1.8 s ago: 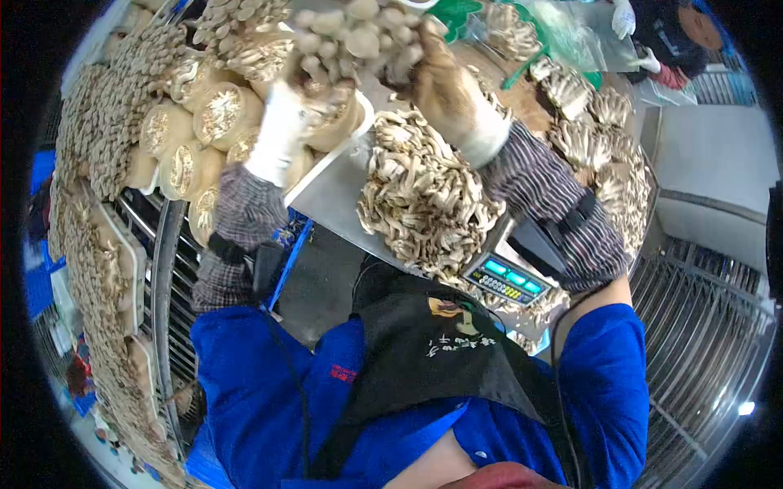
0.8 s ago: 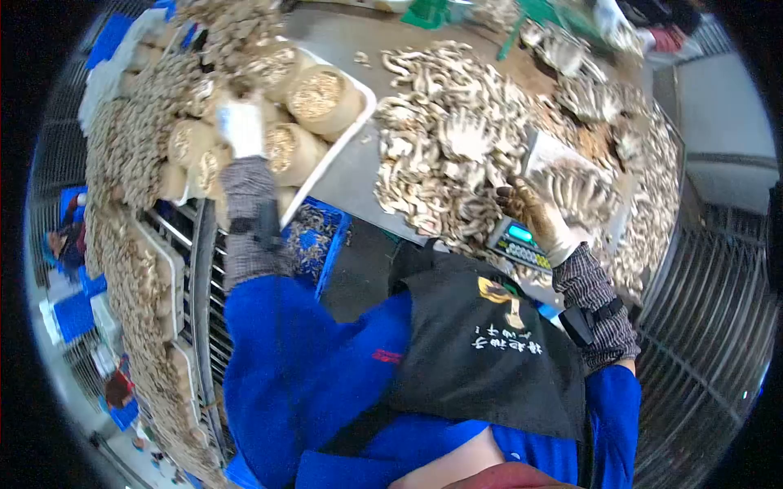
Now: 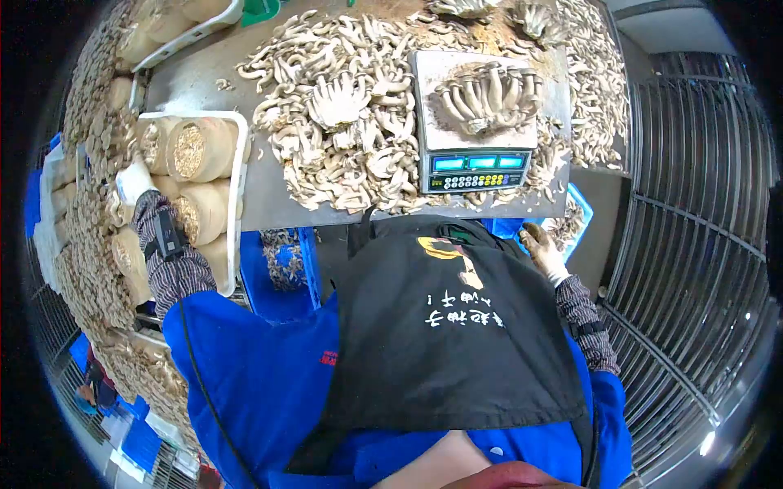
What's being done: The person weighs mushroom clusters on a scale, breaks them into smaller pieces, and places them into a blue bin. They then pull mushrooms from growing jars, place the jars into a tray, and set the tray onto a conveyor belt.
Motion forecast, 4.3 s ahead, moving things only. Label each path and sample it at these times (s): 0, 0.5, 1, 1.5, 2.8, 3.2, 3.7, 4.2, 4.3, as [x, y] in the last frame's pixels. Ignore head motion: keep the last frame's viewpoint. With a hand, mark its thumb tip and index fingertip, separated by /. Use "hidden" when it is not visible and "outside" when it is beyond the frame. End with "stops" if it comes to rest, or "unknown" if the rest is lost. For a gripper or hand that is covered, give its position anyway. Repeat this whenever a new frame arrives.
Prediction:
large mushroom cluster: [487, 98] [487, 98] [487, 98] [487, 98] [508, 92] [497, 87] [497, 94] [506, 95] [503, 98]
left hand: [136, 150]/[129, 173] [144, 155]/[134, 162] [134, 157]/[125, 159] [300, 160]/[290, 153] [522, 137]/[519, 109] [511, 123]/[500, 106] [505, 118]/[488, 100] [506, 107]/[495, 104] [517, 134]/[504, 119]
right hand: [522, 234]/[523, 226] [523, 226]/[525, 218] [525, 214]/[526, 205] [524, 218]/[525, 208] [528, 138]/[550, 105] [517, 125]/[519, 103] [535, 120]/[524, 112] [555, 119]/[535, 119] [535, 133]/[517, 130]

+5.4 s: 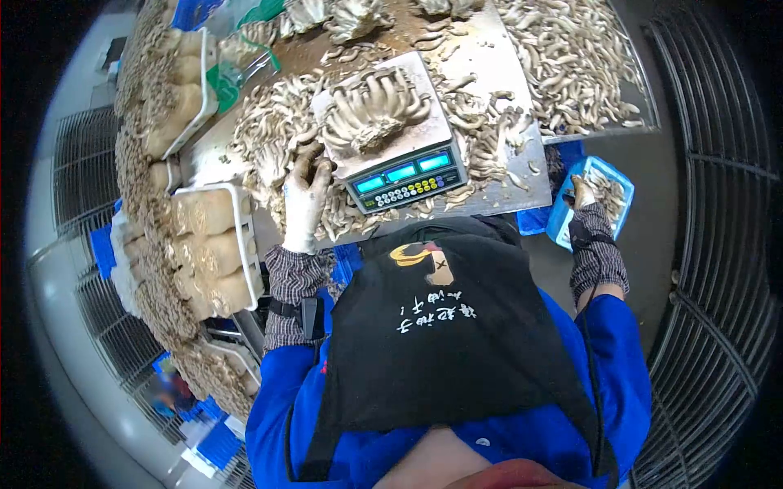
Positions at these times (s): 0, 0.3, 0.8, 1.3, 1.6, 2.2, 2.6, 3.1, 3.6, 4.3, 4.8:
large mushroom cluster: [373, 110] [373, 110] [373, 110] [374, 106] [368, 118] [366, 141] [366, 131] [353, 123] [349, 115] [360, 114] [366, 99]
handful of loose mushrooms: hidden hidden hidden hidden hidden hidden hidden hidden [395, 94] [417, 107] [431, 122]
left hand: [327, 165]/[323, 148] [321, 178]/[315, 166] [330, 144]/[326, 138] [335, 120]/[338, 115] [344, 141]/[323, 120] [343, 165]/[318, 124] [338, 155]/[320, 117] [322, 145]/[318, 119] [321, 137]/[337, 122] [329, 153]/[317, 138] [391, 140]/[391, 104]
right hand: [567, 181]/[569, 177] [582, 164]/[594, 168] [446, 99]/[452, 95] [421, 108]/[427, 93] [418, 122]/[422, 94] [418, 132]/[408, 87] [414, 122]/[399, 89] [387, 113]/[389, 91] [388, 97]/[387, 90] [406, 116]/[414, 108] [430, 115]/[435, 109]

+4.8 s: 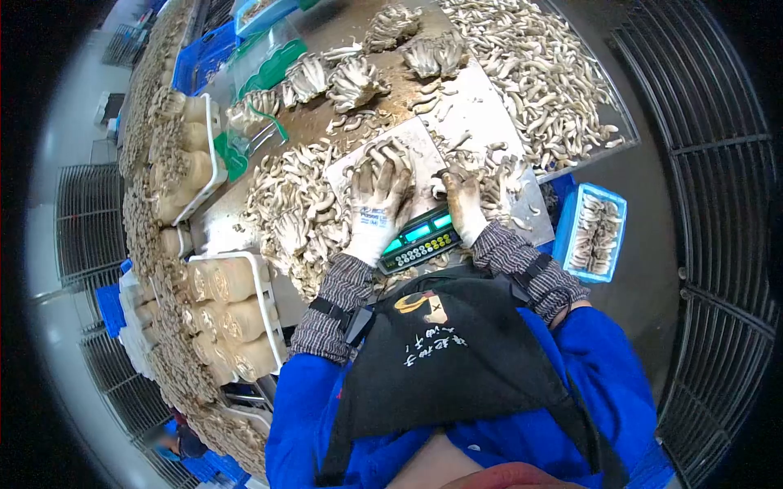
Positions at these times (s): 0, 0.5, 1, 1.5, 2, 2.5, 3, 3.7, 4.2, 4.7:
handful of loose mushrooms: [440, 183] [414, 152] [427, 179] [441, 197] [520, 235] [553, 214] [543, 236] [537, 254] [564, 241] [578, 221]
left hand: [409, 204]/[406, 171] [409, 208]/[404, 173] [409, 205]/[407, 173] [433, 214]/[429, 197] [503, 170]/[494, 157] [545, 233]/[537, 226] [548, 226]/[547, 240] [534, 238]/[533, 248] [507, 261]/[499, 258] [395, 276]/[400, 280]
right hand: [440, 177]/[442, 171] [409, 177]/[396, 159] [430, 185]/[439, 166] [450, 214]/[437, 183] [524, 220]/[519, 211] [572, 194]/[560, 187] [562, 221]/[538, 197] [564, 241]/[530, 213] [589, 215]/[568, 216] [570, 214]/[575, 214]

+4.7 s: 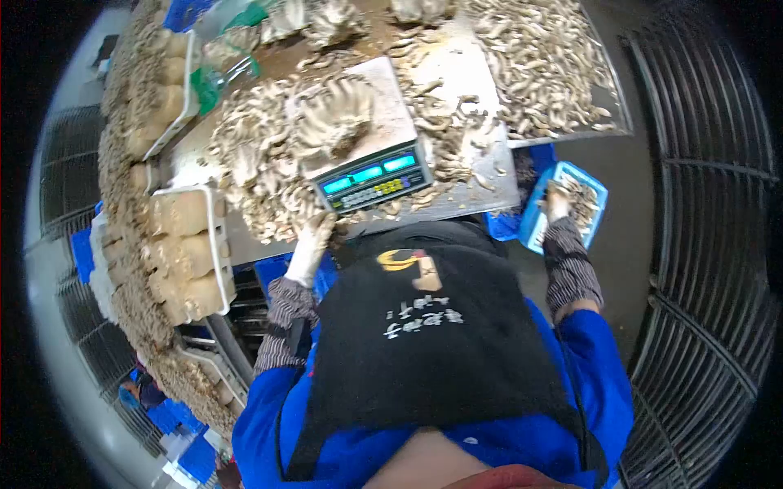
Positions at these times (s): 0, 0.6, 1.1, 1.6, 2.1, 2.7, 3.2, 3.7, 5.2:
left hand: [334, 214]/[341, 221] [323, 203]/[328, 200] [329, 186]/[335, 186] [301, 173]/[310, 168] [296, 160]/[304, 155] [295, 154]/[301, 149] [318, 136]/[301, 124] [322, 137]/[303, 126] [272, 173]/[281, 164]
right hand: [543, 186]/[548, 188] [505, 212]/[509, 217] [502, 234]/[502, 237] [506, 234]/[503, 237] [528, 203]/[518, 213] [380, 97]/[391, 90] [343, 110]/[358, 97] [366, 139]/[370, 126] [475, 165]/[480, 160]

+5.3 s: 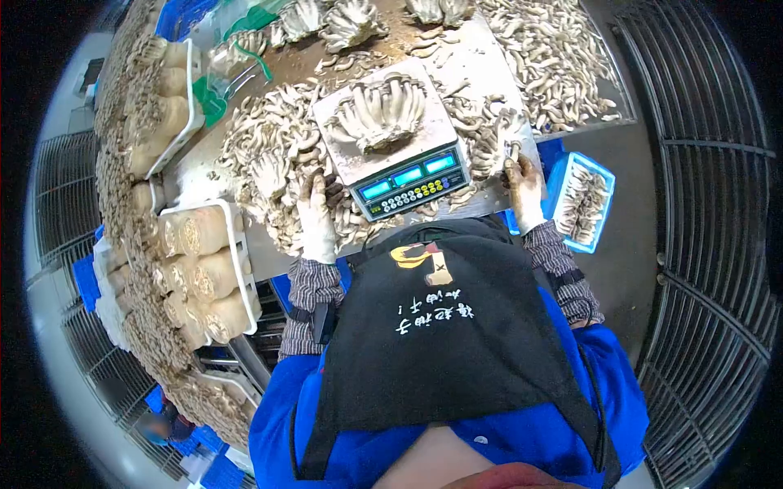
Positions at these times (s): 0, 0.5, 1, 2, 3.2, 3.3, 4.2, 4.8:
large mushroom cluster: [378, 112] [378, 112] [374, 109] outside outside stops
left hand: [316, 180]/[320, 172] [324, 180]/[327, 172] [349, 123]/[346, 121] outside [253, 20]/[252, 20] [229, 85]/[229, 81] [292, 309]/[292, 298] [195, 332]/[193, 322]
right hand: [507, 161]/[510, 156] [484, 137]/[496, 120] [395, 108]/[418, 85] outside outside outside [339, 213]/[333, 208] [258, 294]/[257, 287]

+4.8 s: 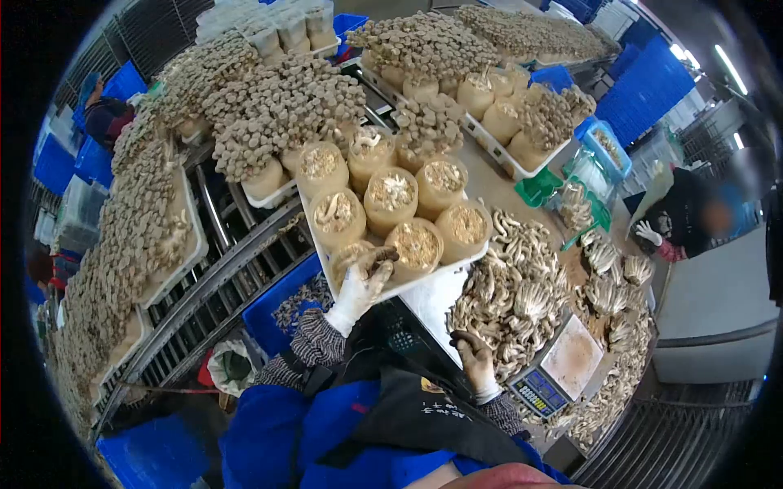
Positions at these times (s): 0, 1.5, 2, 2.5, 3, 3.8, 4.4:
left hand: [393, 267]/[393, 253] [362, 149]/[351, 131] [355, 153]/[353, 134] [358, 155]/[354, 136] [454, 250]/[451, 236] [333, 213]/[322, 205] [331, 211]/[323, 201]
right hand: [462, 342]/[459, 333] [476, 220]/[479, 210] [475, 232]/[479, 216] [476, 227]/[478, 209] [469, 254]/[464, 244] [501, 254]/[511, 242] [497, 260]/[505, 248]

